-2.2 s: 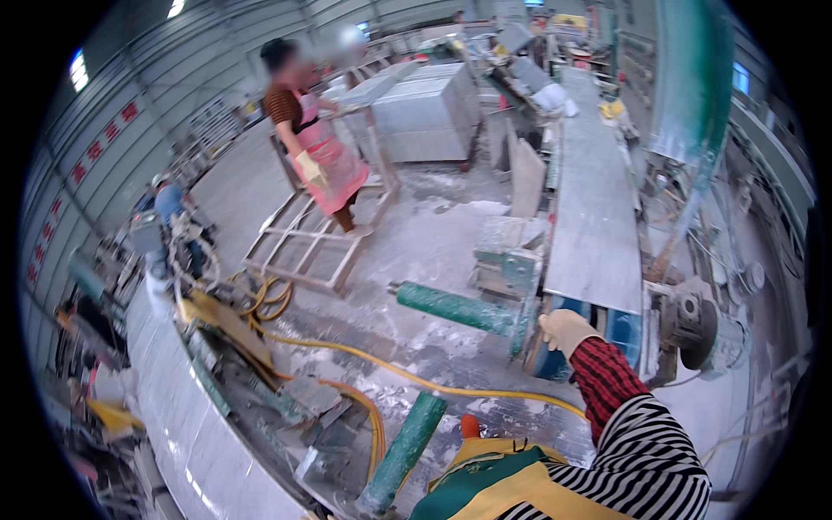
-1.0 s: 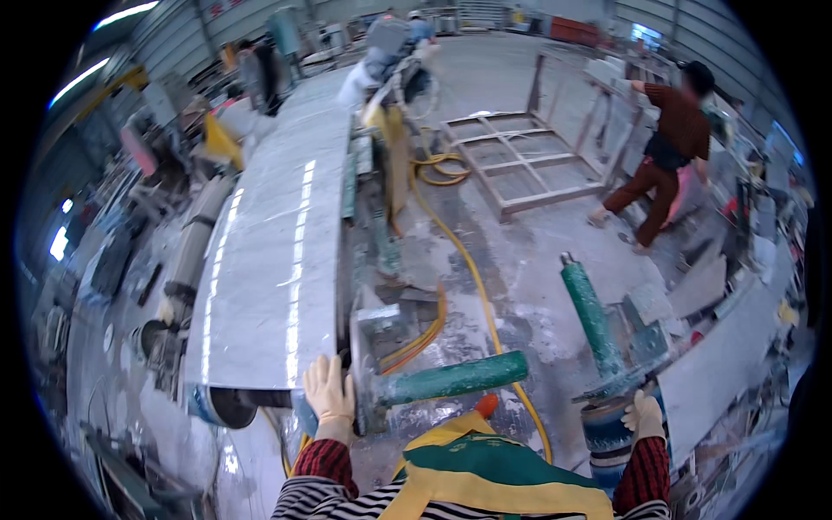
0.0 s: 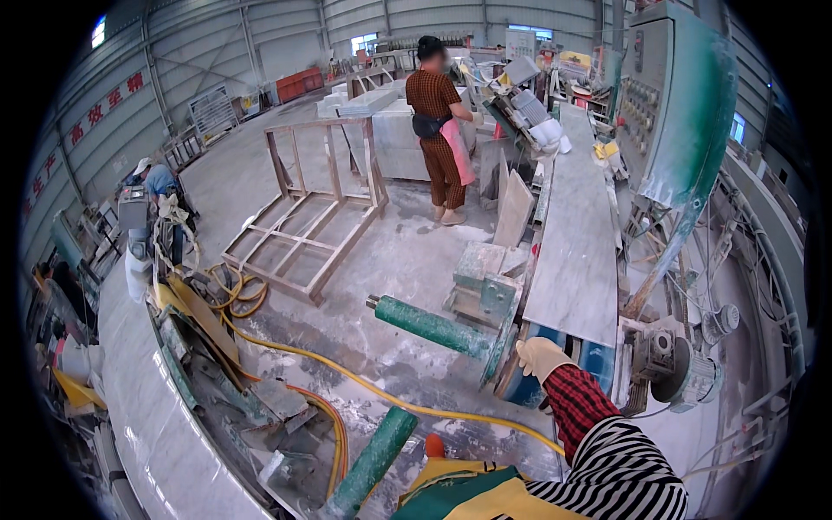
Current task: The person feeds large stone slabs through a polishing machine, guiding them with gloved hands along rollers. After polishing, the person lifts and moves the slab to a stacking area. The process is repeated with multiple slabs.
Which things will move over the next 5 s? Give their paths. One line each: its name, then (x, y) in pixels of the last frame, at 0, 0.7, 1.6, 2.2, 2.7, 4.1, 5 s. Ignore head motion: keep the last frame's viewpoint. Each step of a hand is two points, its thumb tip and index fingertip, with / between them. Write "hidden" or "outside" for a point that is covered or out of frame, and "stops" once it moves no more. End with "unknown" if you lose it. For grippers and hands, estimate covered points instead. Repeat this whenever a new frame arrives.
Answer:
left hand: outside outside outside (251, 484)/(248, 482) (417, 389)/(418, 385) (628, 123)/(625, 130) (635, 123)/(635, 104)
right hand: (517, 345)/(524, 367) (517, 345)/(523, 366) (516, 338)/(523, 364) (515, 346)/(523, 357) (529, 354)/(538, 368) (705, 110)/(714, 93) (702, 113)/(706, 96)

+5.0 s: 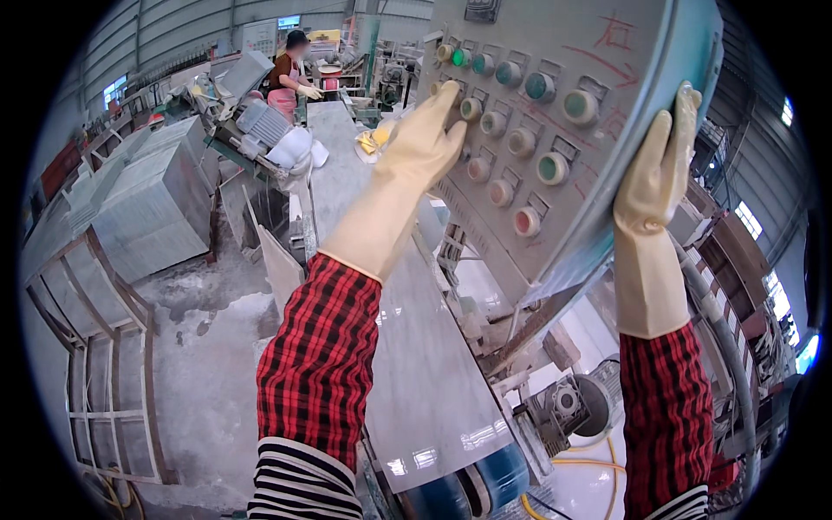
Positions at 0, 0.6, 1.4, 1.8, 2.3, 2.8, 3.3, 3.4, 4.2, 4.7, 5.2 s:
left hand: (453, 122)/(447, 84) (484, 165)/(478, 107) outside unknown
right hand: (649, 116)/(671, 91) (651, 113)/(671, 86) (617, 86)/(638, 64) outside outside unknown

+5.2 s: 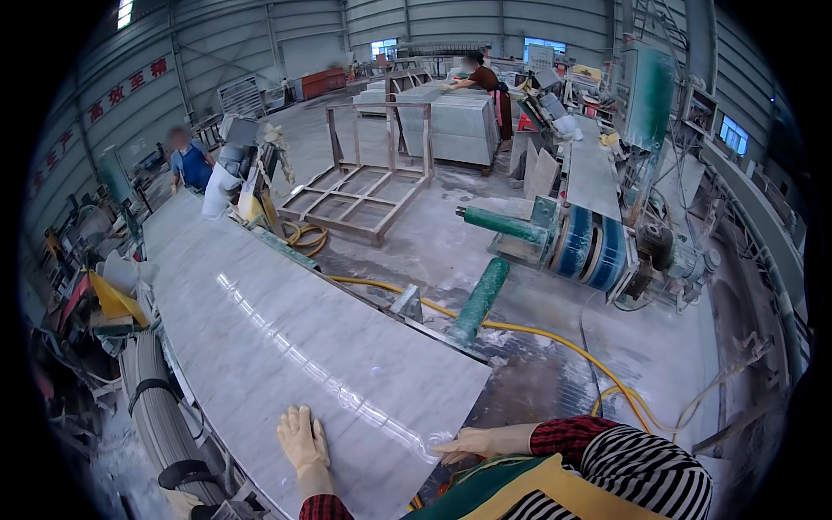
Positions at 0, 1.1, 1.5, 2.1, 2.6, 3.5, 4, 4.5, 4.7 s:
polished grey-white marble slab: (364, 419) (371, 426) (382, 423) (394, 424) (454, 349) (584, 287) (586, 271) (589, 253) (591, 249)
left hand: (317, 424)/(305, 409) (316, 428)/(307, 415) (313, 428)/(299, 422) (312, 432)/(290, 434) (359, 387)/(341, 404) (543, 281)/(536, 299) (545, 271)/(540, 283) (549, 270)/(548, 280) (553, 275)/(553, 282)
right hand: (432, 447)/(443, 461) (439, 443)/(439, 453) (432, 446)/(435, 459) (436, 458)/(431, 461) (503, 370)/(485, 376) (609, 276)/(607, 282) (618, 290)/(613, 291) (613, 289)/(608, 299) (613, 292)/(608, 304)

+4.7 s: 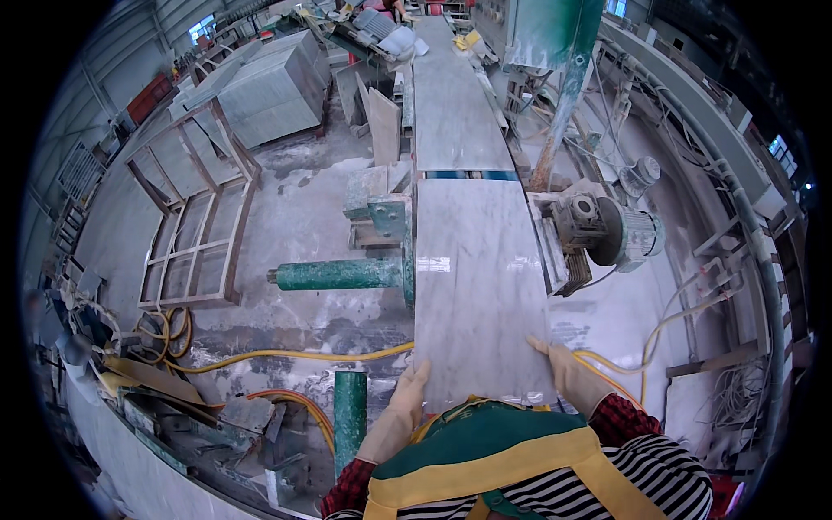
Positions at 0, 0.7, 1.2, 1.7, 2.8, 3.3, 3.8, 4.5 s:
polished grey-white marble slab: (478, 289) (475, 268) (475, 261) (474, 251) (476, 256) (475, 245) (471, 242) (473, 238)
left hand: (428, 362)/(433, 355) (430, 349)/(433, 347) (428, 344)/(427, 344) (430, 341)/(431, 347) (447, 394)/(458, 373) (431, 343)/(443, 339) (343, 406)/(332, 396) outside
right hand: (530, 341)/(526, 342) (530, 316)/(525, 328) (529, 310)/(524, 320) (529, 312)/(527, 322) (533, 335)/(540, 328) (482, 352)/(469, 318) (482, 326)/(461, 300) (482, 320)/(457, 298)

